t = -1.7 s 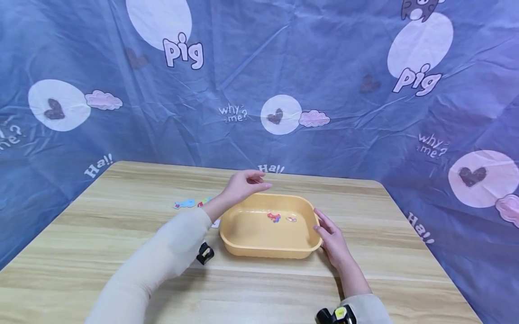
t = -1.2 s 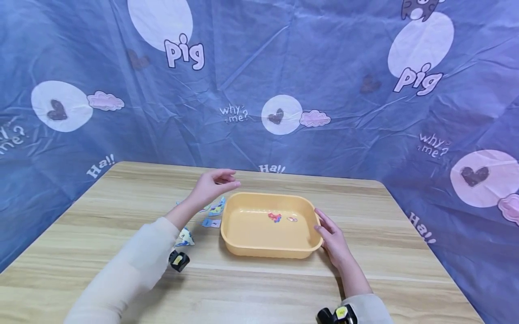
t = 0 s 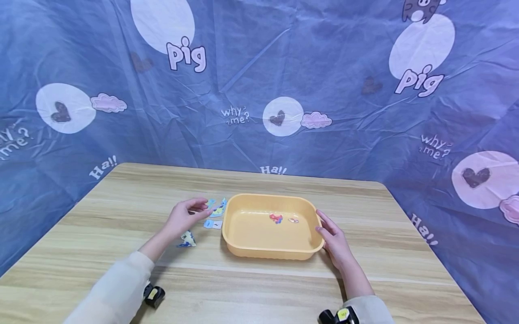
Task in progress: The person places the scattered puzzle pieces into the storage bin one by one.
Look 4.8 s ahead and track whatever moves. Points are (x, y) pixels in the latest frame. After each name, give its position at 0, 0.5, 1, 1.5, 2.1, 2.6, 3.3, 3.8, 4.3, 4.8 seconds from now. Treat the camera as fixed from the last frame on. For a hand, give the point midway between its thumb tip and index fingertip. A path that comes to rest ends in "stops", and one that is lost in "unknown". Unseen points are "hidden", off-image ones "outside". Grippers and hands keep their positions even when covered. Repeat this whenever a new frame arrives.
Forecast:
left hand: (212, 208) (209, 211) (209, 216) (210, 218) (210, 221) (212, 224) (212, 224) (213, 224) (212, 223) (208, 220)

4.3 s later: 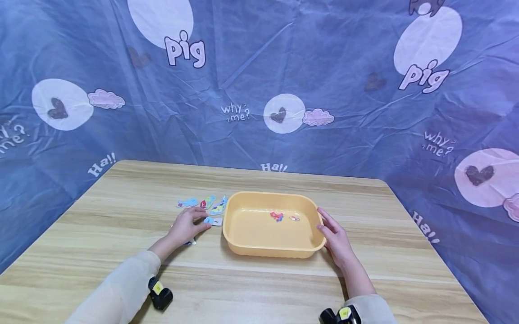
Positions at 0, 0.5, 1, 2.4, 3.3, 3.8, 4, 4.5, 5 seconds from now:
blue and white rectangular puzzle piece: (213, 221) (210, 219) (209, 213) (230, 196) (253, 197) (260, 199) stops
left hand: (212, 222) (208, 219) (208, 214) (229, 196) (252, 197) (261, 200) stops

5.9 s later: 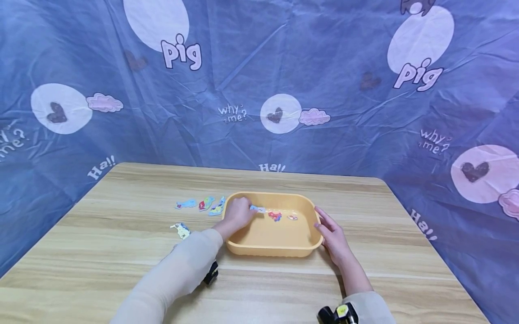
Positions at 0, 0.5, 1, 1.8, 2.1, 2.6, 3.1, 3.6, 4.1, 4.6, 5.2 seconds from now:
left hand: (258, 214) (258, 216) (258, 217) (256, 217) (257, 216) (260, 199) (243, 184) (215, 182) (193, 187) (181, 195) (180, 202)

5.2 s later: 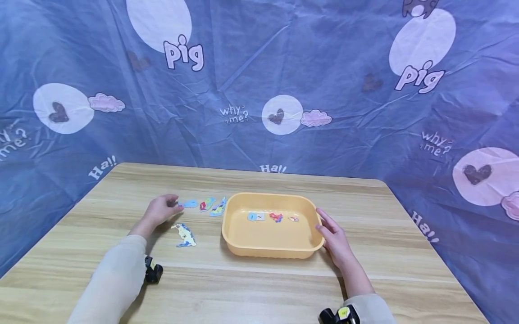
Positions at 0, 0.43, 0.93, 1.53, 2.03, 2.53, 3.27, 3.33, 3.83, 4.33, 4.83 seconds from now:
long light blue puzzle piece with purple spot: (189, 204) (189, 204) (188, 205) (189, 205) (188, 204) (185, 200) (194, 194) (195, 194) (200, 193) (218, 191) (234, 194)
left hand: (181, 202) (182, 205) (182, 205) (182, 205) (182, 204) (180, 200) (189, 195) (189, 195) (195, 194) (214, 192) (230, 194)

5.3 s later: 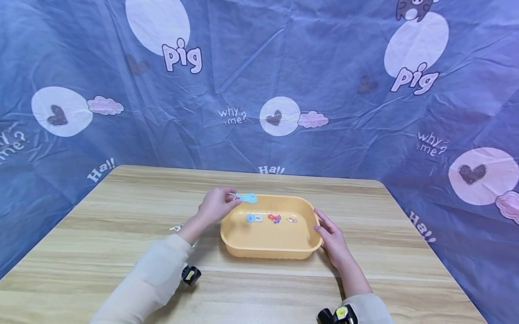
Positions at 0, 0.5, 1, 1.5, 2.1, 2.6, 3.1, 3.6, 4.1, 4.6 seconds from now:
long light blue puzzle piece with purple spot: (246, 198) (261, 201) (273, 203) (281, 206) (284, 210) (286, 215) (290, 217) (291, 220) (292, 223) (292, 228)
left hand: (243, 197) (259, 201) (270, 203) (279, 209) (281, 215) (286, 218) (288, 219) (290, 224) (291, 226) (292, 229)

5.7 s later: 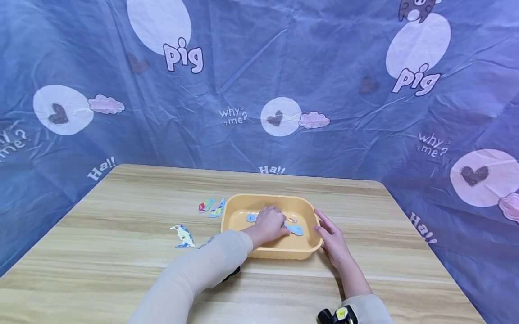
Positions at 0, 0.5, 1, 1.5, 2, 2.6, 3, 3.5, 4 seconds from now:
left hand: (291, 233) (292, 229) (294, 220) (286, 203) (259, 189) (217, 190) (203, 197) (203, 201) (204, 205)

